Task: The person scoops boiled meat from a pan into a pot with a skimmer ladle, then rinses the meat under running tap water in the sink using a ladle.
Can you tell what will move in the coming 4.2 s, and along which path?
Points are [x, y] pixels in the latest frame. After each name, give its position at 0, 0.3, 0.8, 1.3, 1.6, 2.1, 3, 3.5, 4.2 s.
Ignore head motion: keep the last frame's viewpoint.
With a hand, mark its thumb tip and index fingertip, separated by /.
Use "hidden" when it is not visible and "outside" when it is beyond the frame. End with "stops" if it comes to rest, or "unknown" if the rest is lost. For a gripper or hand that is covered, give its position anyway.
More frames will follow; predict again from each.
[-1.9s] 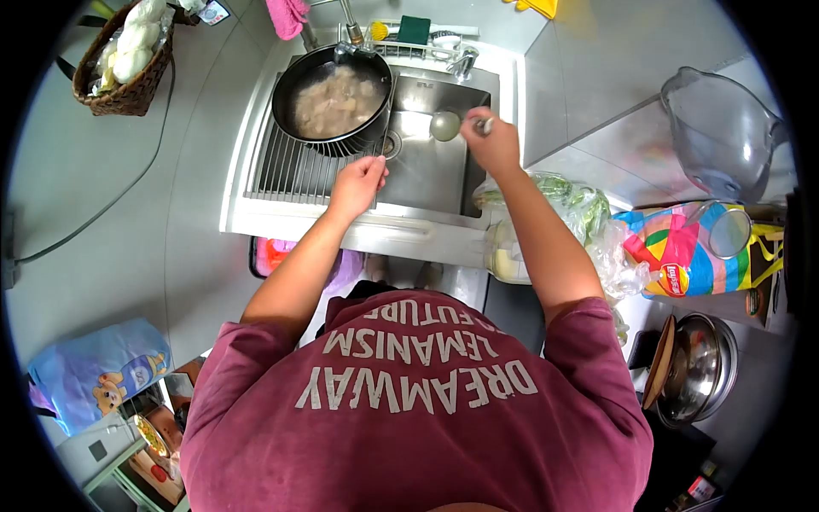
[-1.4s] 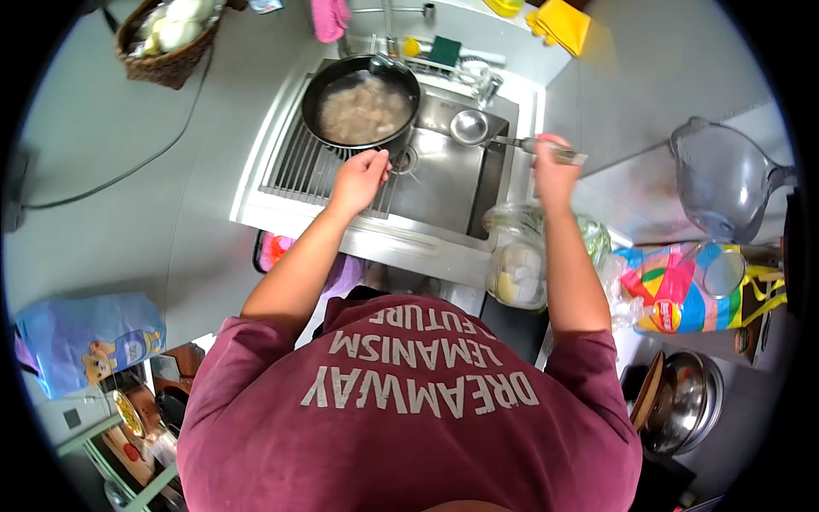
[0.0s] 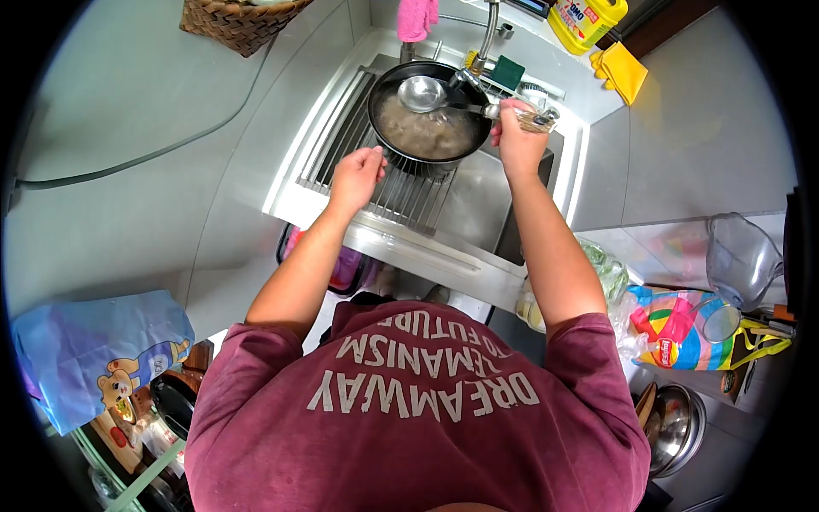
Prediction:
long-handled metal ladle: [471, 109] [461, 115] [460, 129] [491, 151] [513, 150] [508, 130] [506, 137] [597, 180] [558, 178]
right hand: [503, 106]/[500, 104] [497, 115]/[494, 113] [497, 130]/[493, 127] [528, 149]/[522, 145] [552, 149]/[545, 146] [542, 127]/[535, 127] [559, 133]/[549, 131] [647, 195]/[635, 187] [567, 188]/[570, 183]

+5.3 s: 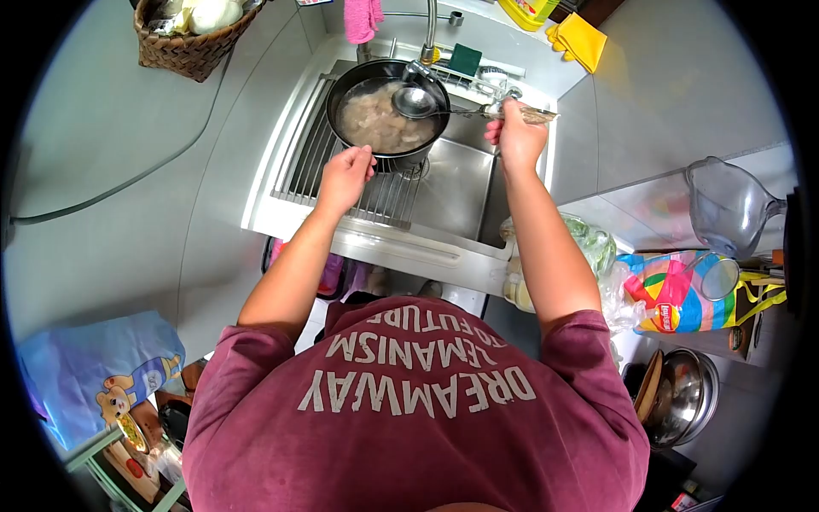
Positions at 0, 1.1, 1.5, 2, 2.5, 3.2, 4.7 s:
long-handled metal ladle: [468, 111] [426, 95] [423, 96] [416, 99] [410, 110] [449, 131] [520, 148]
left hand: [368, 148]/[373, 166] [343, 155]/[351, 172] [348, 152]/[354, 170] [350, 157]/[356, 174] [351, 158]/[357, 176] [357, 159]/[362, 177] [399, 168]/[401, 187]
right hand: [507, 100]/[503, 106] [456, 79]/[456, 81] [455, 85]/[454, 86] [447, 90]/[446, 90] [441, 97]/[440, 97] [493, 116]/[485, 115] [522, 155]/[529, 148]

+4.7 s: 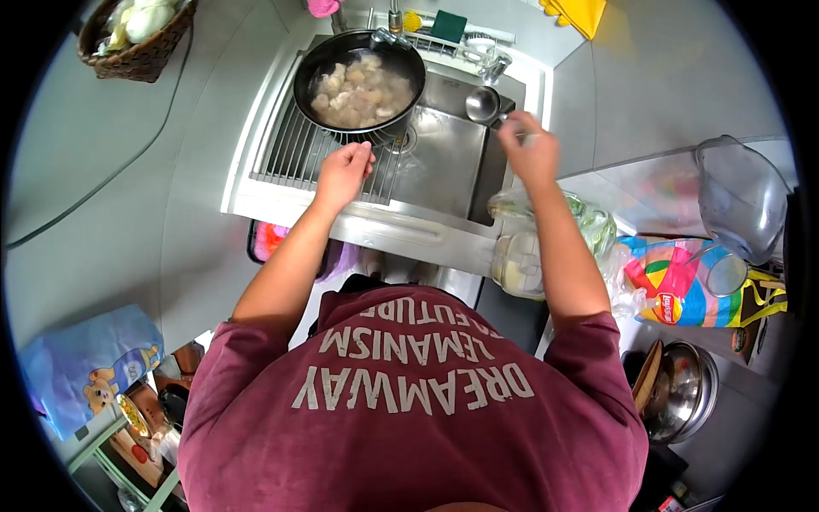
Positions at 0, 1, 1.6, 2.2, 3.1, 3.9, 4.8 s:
long-handled metal ladle: [502, 118] [442, 86] [418, 68] [370, 64] [393, 79] [543, 117] [535, 88]
left hand: [367, 144]/[371, 164] [344, 119]/[350, 138] [325, 122]/[333, 140] [303, 133]/[313, 151] [318, 129]/[327, 147] [391, 128]/[393, 148] [355, 115]/[363, 134]
right hand: [504, 125]/[512, 117] [488, 71]/[482, 81] [458, 53]/[455, 58] [398, 44]/[399, 49] [447, 66]/[439, 65] [588, 120]/[582, 117] [610, 96]/[595, 93]

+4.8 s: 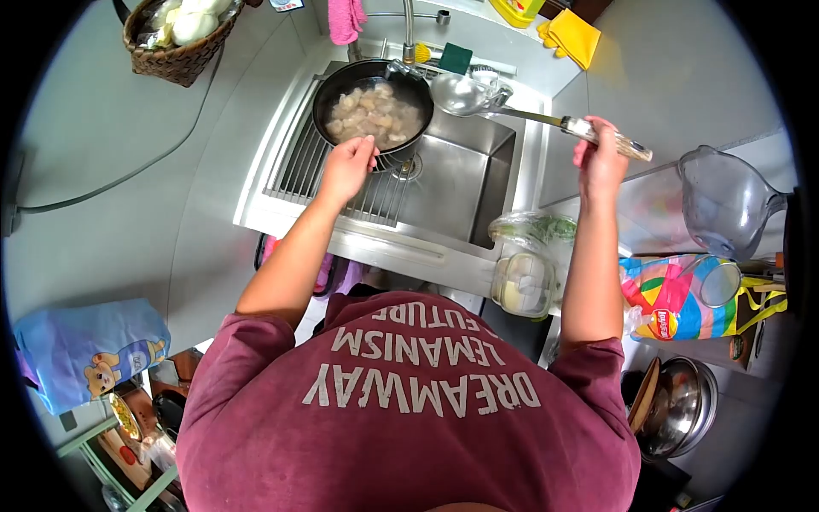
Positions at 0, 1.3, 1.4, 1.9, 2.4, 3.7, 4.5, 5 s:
long-handled metal ladle: [532, 116] [421, 93] [416, 92] [400, 97] [454, 111] [541, 131] [447, 115] [438, 106]
left hand: [371, 138]/[377, 156] [337, 150]/[344, 167] [335, 150]/[342, 167] unknown
right hand: [599, 121]/[586, 119] [455, 80]/[453, 85] [449, 79]/[448, 82] [440, 86]/[438, 86] [514, 101]/[502, 102] [585, 133]/[578, 130] [488, 102]/[486, 106] [477, 94]/[472, 99]

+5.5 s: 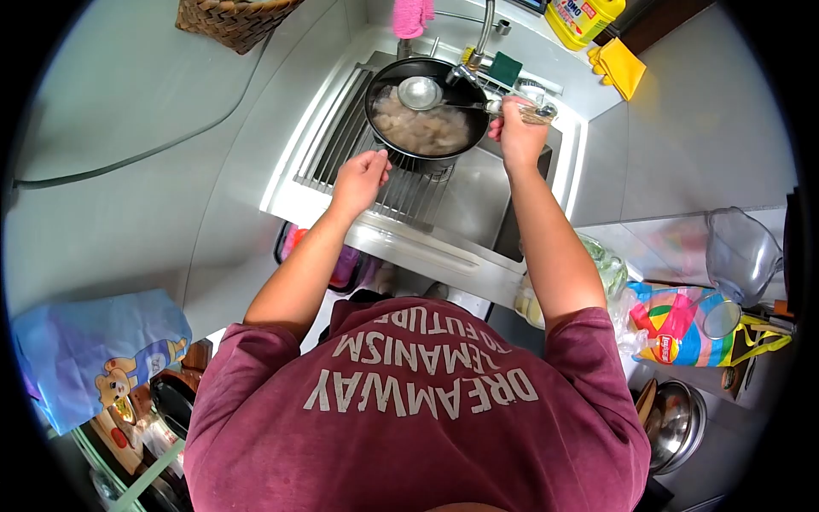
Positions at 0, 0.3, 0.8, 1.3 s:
long-handled metal ladle: [471, 106] [461, 107] [452, 112] [467, 132]
right hand: [506, 101]/[503, 101] [491, 102]/[490, 102] [480, 110]/[479, 109] [515, 127]/[509, 127]

